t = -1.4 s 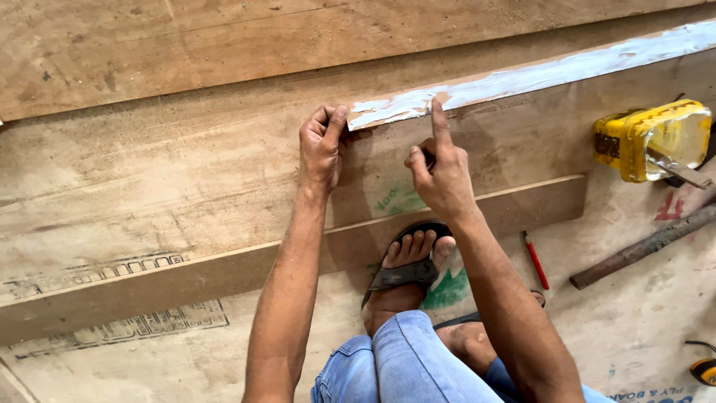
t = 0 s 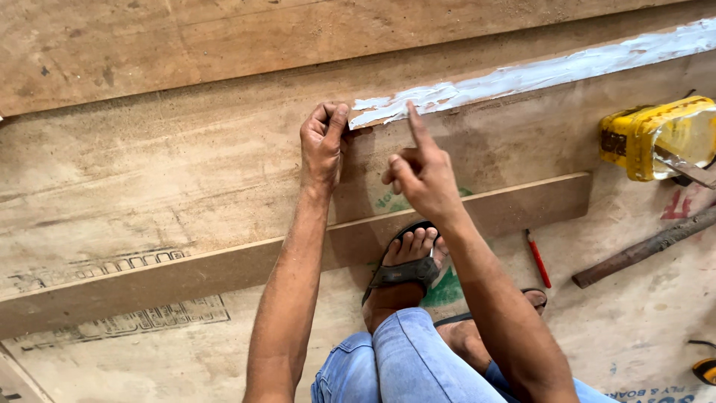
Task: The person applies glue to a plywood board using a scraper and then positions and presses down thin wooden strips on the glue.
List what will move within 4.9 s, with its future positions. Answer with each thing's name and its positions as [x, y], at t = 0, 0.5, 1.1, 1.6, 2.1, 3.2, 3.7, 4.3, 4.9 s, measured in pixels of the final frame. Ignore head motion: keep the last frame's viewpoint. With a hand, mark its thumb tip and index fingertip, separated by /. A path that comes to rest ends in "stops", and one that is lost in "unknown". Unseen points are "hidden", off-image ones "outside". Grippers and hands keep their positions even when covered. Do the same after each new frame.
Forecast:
thin glue-coated wooden strip: [537, 75] [537, 80] [538, 80] [537, 78] [537, 81] [578, 81] [541, 83] [557, 76] [593, 71]
left hand: [343, 108]/[347, 118] [342, 110]/[346, 118] [342, 111]/[347, 120] [345, 111]/[347, 123] [346, 110]/[348, 122] [344, 109]/[346, 115] [334, 110]/[332, 119] [339, 108]/[343, 110] [338, 109]/[340, 113]
right hand: [395, 157]/[413, 100] [365, 169]/[374, 112] [365, 166]/[381, 102] [430, 139]/[448, 81] [459, 137]/[488, 85] [383, 169]/[396, 123] [574, 174]/[597, 169] outside [707, 126]/outside

